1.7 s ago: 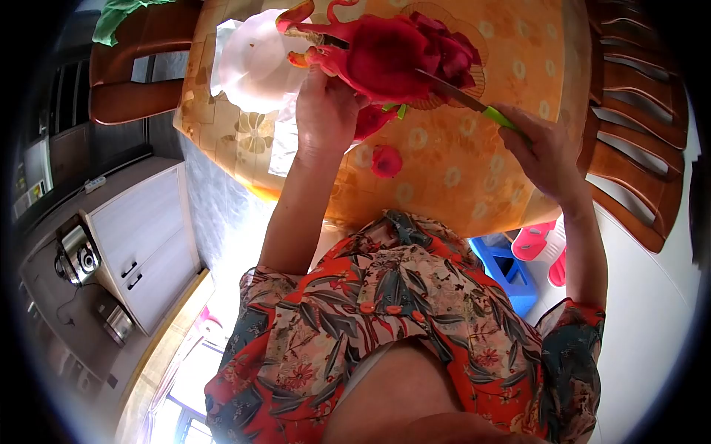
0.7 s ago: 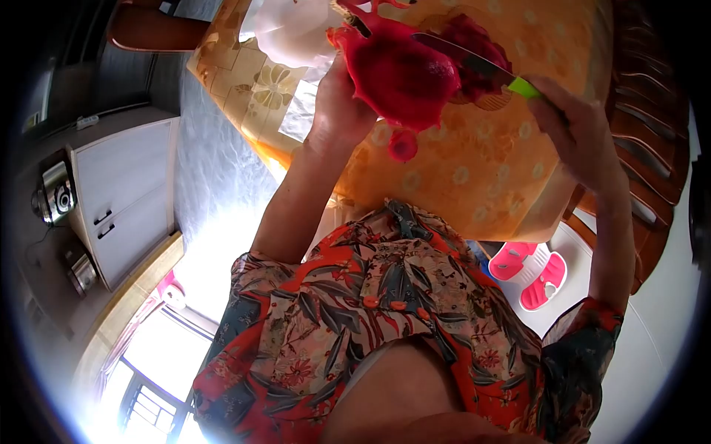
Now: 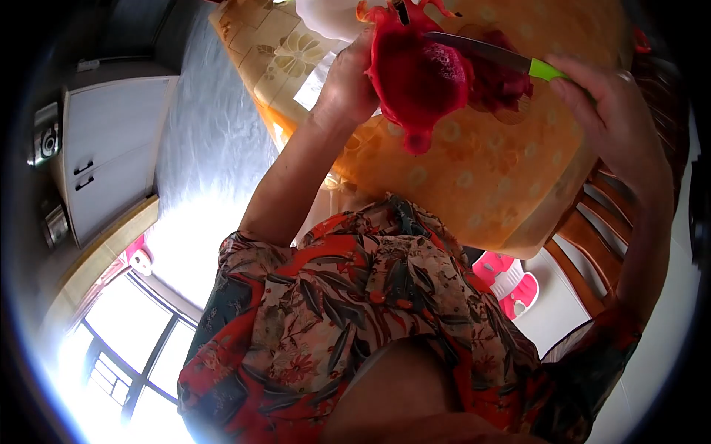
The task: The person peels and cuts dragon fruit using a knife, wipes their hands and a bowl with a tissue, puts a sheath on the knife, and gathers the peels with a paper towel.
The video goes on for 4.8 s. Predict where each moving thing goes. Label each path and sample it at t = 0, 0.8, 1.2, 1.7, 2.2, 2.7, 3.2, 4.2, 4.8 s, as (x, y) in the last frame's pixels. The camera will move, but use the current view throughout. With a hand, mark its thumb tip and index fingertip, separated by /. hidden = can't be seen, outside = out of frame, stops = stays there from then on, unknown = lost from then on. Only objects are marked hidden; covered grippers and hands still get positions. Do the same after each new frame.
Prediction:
green-handled knife: (526, 65) (485, 93) (477, 101) (482, 113) (520, 189) (564, 244) (466, 122) (456, 156) (453, 171)
dragon fruit peel half: (419, 73) (390, 59) (403, 49) (410, 56) (407, 93) (378, 137) (340, 98) (356, 106) (356, 106)
left hand: (376, 24)/(408, 23) (354, 37)/(372, 22) (385, 43)/(376, 23) (389, 67)/(387, 35) (365, 86)/(390, 72) (352, 132)/(355, 113) (314, 101)/(323, 90) (288, 83)/(292, 77) (449, 62)/(441, 58)
right hand: (557, 79)/(552, 60) (505, 110)/(496, 101) (492, 120)/(479, 114) (497, 133)/(488, 130) (546, 206)/(537, 174) (578, 237)/(571, 215) (479, 142)/(470, 137) (462, 175)/(457, 171) (458, 190)/(452, 180)

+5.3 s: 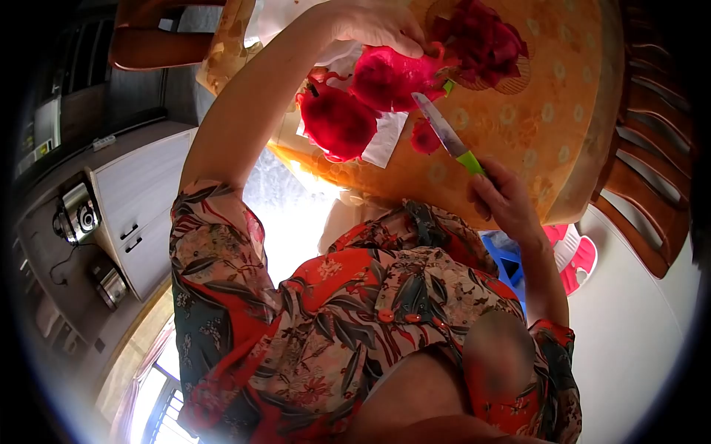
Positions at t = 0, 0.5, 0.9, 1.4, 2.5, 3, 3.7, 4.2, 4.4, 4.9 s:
green-handled knife: (461, 153) (438, 128) (415, 133) (417, 137) (428, 153) (451, 139) (427, 137) (459, 142) (528, 177) (616, 341)
dragon fruit peel half: (396, 77) (379, 65) (363, 58) (358, 63) (371, 79) (356, 70) (366, 65) (384, 77) (391, 86) (422, 204)
left hand: (418, 56)/(417, 53) (335, 43)/(346, 26) (306, 67)/(309, 50) (294, 75)/(307, 64) (298, 80)/(312, 63) (287, 83)/(294, 67) (300, 78)/(307, 64) (303, 86)/(305, 62) (268, 132)/(262, 74) (259, 204)/(241, 121)
right hand: (475, 175)/(466, 169) (452, 153)/(441, 143) (430, 161)/(419, 152) (431, 167)/(419, 151) (451, 166)/(432, 164) (471, 166)/(456, 154) (443, 164)/(428, 149) (492, 169)/(473, 144) (565, 201)/(538, 159) (589, 261)/(573, 197)

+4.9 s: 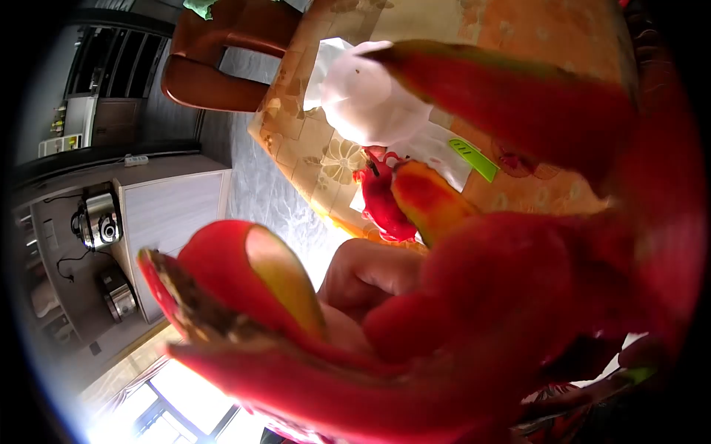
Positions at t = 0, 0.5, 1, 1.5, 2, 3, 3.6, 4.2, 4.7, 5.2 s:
green-handled knife: (617, 383) (617, 335) (537, 209) (514, 198) (496, 211) (501, 200) (533, 212) (539, 233) stops
dragon fruit peel half: (489, 300) (439, 254) (393, 209) (370, 212) (362, 209) (381, 192) (458, 189) (435, 161) stops
left hand: (396, 312)/(390, 246) (365, 283)/(355, 217) (334, 239)/(338, 201) (332, 226)/(329, 210) (311, 227)/(313, 214) (369, 209)/(361, 199) (451, 204)/(465, 181) (474, 219)/(485, 207) (464, 232)/(478, 217) (375, 176)/(374, 162)
right hand: (602, 335)/(596, 296) (598, 302)/(591, 252) (565, 232)/(545, 210) (542, 218)/(526, 198) (513, 230)/(503, 229) (517, 215)/(513, 224) (547, 228)/(536, 226) (551, 250)/(540, 245) stops

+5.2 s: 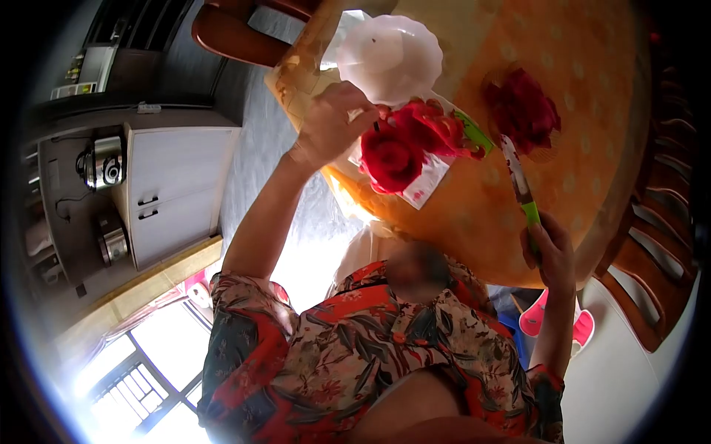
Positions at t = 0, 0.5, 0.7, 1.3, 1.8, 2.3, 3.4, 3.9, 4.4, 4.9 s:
green-handled knife: (527, 202) (481, 162) (471, 155) (477, 159) (486, 103) (451, 34) (473, 36) (466, 34) stops
white scalloped bowl: (389, 61) (389, 61) (389, 61) (389, 61) (389, 61) (396, 59) (412, 55) stops
white tissue: (342, 39) (342, 39) (342, 39) (348, 22) (345, 38) (346, 22) (352, 43) (384, 5) (389, 17) (400, 14)
left hand: (373, 123)/(374, 111) (375, 115)/(378, 113) (364, 42)/(365, 43) (371, 47)/(372, 48) (359, 40)/(357, 38) (362, 47)/(362, 47) (347, 54)/(348, 49) (385, 25)/(388, 22) (386, 36)/(392, 35) (387, 32)/(392, 31)
right hand: (535, 223)/(523, 213) (484, 187)/(478, 172) (473, 178)/(467, 163) (478, 183)/(473, 168) (469, 122)/(468, 121) (435, 52)/(445, 56) (460, 54)/(467, 59) (456, 52)/(464, 56) stops

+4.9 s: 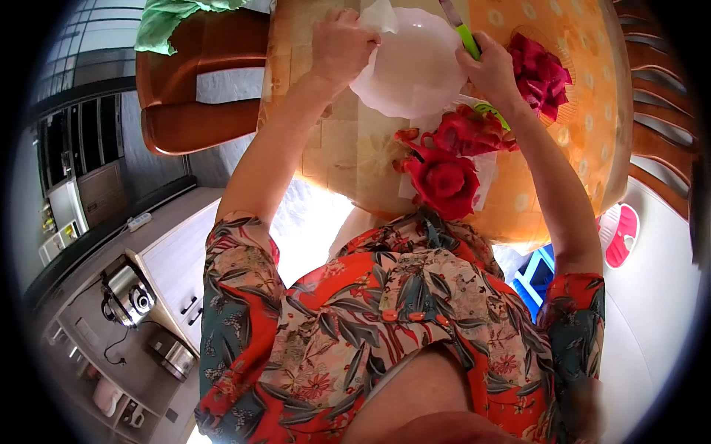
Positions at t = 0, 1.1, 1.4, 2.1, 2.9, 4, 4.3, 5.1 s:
green-handled knife: (460, 26) (450, 10) (428, 67) (509, 181) (515, 197) (558, 198) (559, 187) (560, 178)
white scalloped bowl: (408, 63) (397, 41) stops
white tissue: (378, 19) (306, 38) (357, 40) (479, 186) (477, 182) (455, 168) (468, 168) (444, 157)
left hand: (373, 46)/(377, 42) (306, 25)/(298, 18) (358, 52)/(362, 40) (485, 180)/(496, 174) (490, 166)/(495, 157) (459, 154)/(466, 139) (453, 167)/(470, 165) (431, 153)/(445, 144)
right hand: (460, 48)/(467, 45) (448, 28)/(454, 39) (438, 86)/(440, 99) (525, 202)/(525, 195) (525, 219)/(530, 204) (550, 217)/(559, 206) (552, 203)/(560, 196) (514, 165)/(509, 155)

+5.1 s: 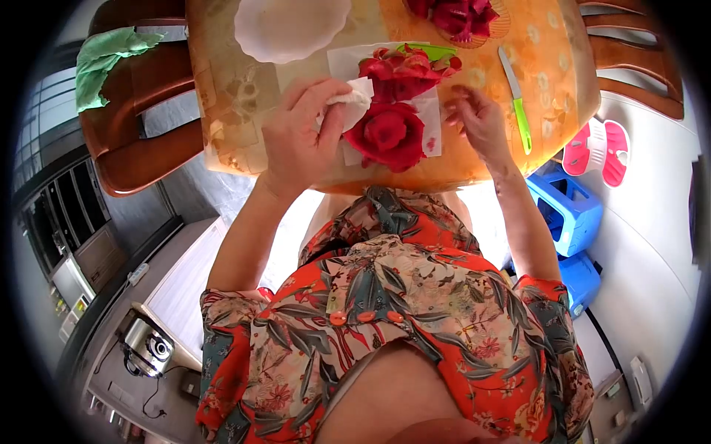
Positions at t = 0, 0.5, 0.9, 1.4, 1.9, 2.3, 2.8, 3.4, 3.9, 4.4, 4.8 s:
green-handled knife: (517, 98) (517, 98) (518, 97) (495, 105) (437, 114) (447, 101) (447, 124) (543, 124) (540, 128) (550, 142) (551, 149)
white tissue: (352, 102) (379, 112) (378, 118) (430, 89) (416, 64) (382, 60) (403, 98) (434, 87) (449, 83) (454, 100) (464, 104)
green knife sheath: (429, 51) (430, 56) (481, 88) (481, 88) (481, 88) (481, 88) (481, 88) (478, 97) (469, 90) (479, 81) (489, 86)
left hand: (338, 104)/(347, 88) (363, 101)/(367, 86) (364, 107)/(368, 96) (414, 77)/(412, 64) (413, 52)/(401, 40) (379, 53)/(376, 38) (407, 82)/(405, 74) (460, 94)/(469, 86) (449, 87)/(454, 80) (452, 80)/(463, 68) (459, 83)/(474, 72)
right hand: (459, 97)/(452, 90) (452, 74)/(457, 64) (518, 106)/(525, 102) (486, 118)/(479, 118) (431, 137)/(427, 131) (447, 113)/(432, 125) (446, 140)/(449, 151) (534, 136)/(531, 141) (544, 133)/(533, 142) (558, 147)/(546, 162) (558, 151)/(546, 169)

